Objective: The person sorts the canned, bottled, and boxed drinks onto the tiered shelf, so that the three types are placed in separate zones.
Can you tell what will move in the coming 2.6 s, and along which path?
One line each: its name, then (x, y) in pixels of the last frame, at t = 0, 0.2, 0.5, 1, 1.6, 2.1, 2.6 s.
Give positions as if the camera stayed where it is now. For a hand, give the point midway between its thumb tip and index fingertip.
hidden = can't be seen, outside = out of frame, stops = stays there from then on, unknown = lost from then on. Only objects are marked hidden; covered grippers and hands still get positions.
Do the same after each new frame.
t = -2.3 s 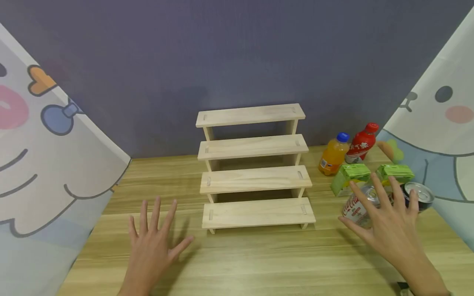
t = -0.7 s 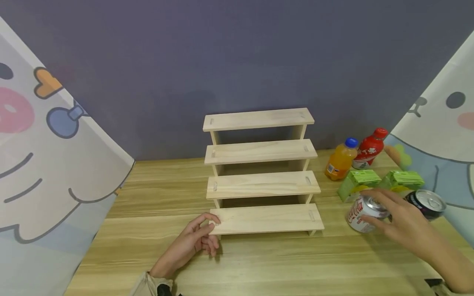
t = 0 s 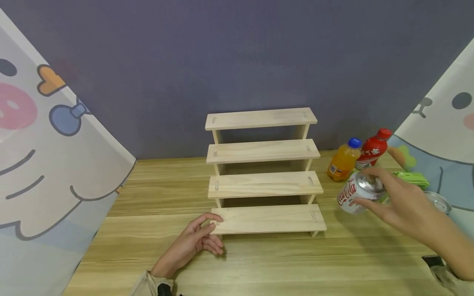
silver Coca-Cola can: (358, 192) (354, 184) (349, 175) (342, 156) (311, 133) (280, 116) (253, 101)
right hand: (364, 193) (360, 185) (355, 173) (346, 156) (315, 127) (282, 110) (251, 91)

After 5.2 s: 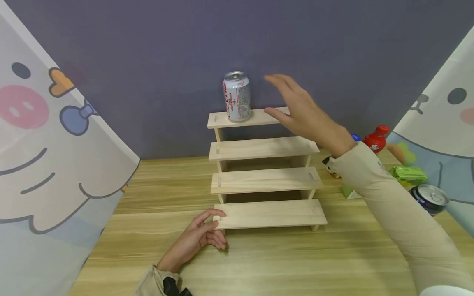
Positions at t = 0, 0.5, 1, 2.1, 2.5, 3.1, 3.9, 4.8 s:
blue Pepsi can: (427, 201) (427, 201) (427, 201) (427, 201) (427, 201) (427, 201) (394, 203) (398, 203)
right hand: (265, 90) (285, 114) (311, 130) (397, 163) (416, 177) (429, 190) (429, 196) (433, 200)

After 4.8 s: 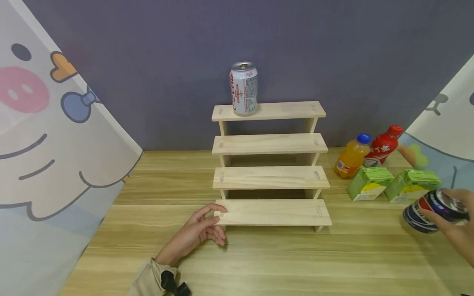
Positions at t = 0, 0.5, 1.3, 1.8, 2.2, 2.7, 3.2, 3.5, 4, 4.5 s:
blue Pepsi can: (433, 210) (432, 198) (418, 169) (398, 150) (387, 139) (368, 122) (345, 107) (331, 99) (309, 90) (305, 87)
right hand: (448, 206) (448, 194) (429, 158) (406, 145) (396, 133) (374, 116) (348, 101) (333, 91) (309, 80) (305, 72)

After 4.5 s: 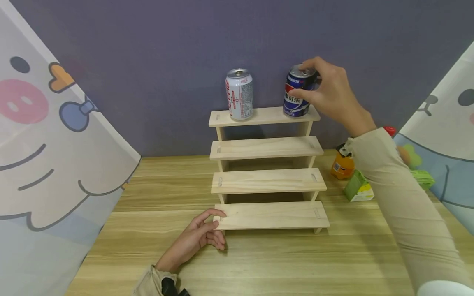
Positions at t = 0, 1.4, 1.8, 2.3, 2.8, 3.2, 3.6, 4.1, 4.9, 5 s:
right hand: (298, 77) (314, 71) (330, 84) (343, 113) (353, 138) (359, 154) (363, 161) (369, 178) stops

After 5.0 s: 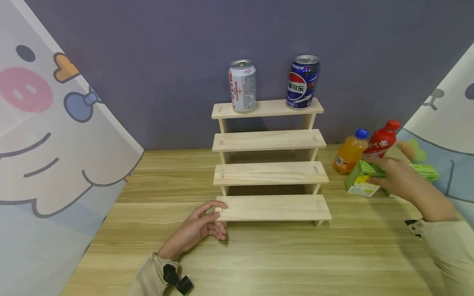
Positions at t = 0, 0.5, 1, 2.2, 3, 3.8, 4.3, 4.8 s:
green and yellow juice box: (364, 179) (362, 180) (361, 179) (356, 166) (348, 152) (337, 137) (303, 129) (275, 126)
right hand: (369, 171) (369, 170) (372, 172) (367, 160) (358, 142) (345, 129) (312, 125) (278, 118)

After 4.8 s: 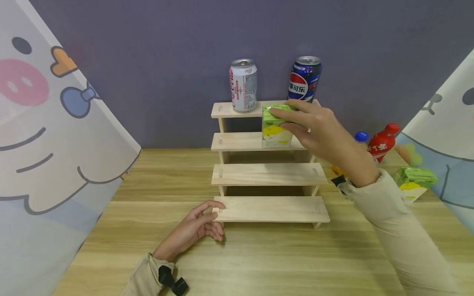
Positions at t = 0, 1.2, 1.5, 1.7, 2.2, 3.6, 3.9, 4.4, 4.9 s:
green and yellow juice box: (277, 126) (244, 123) stops
right hand: (280, 119) (242, 107) (245, 107) (246, 107) (248, 111) (305, 141) (319, 152) (345, 159) (376, 160)

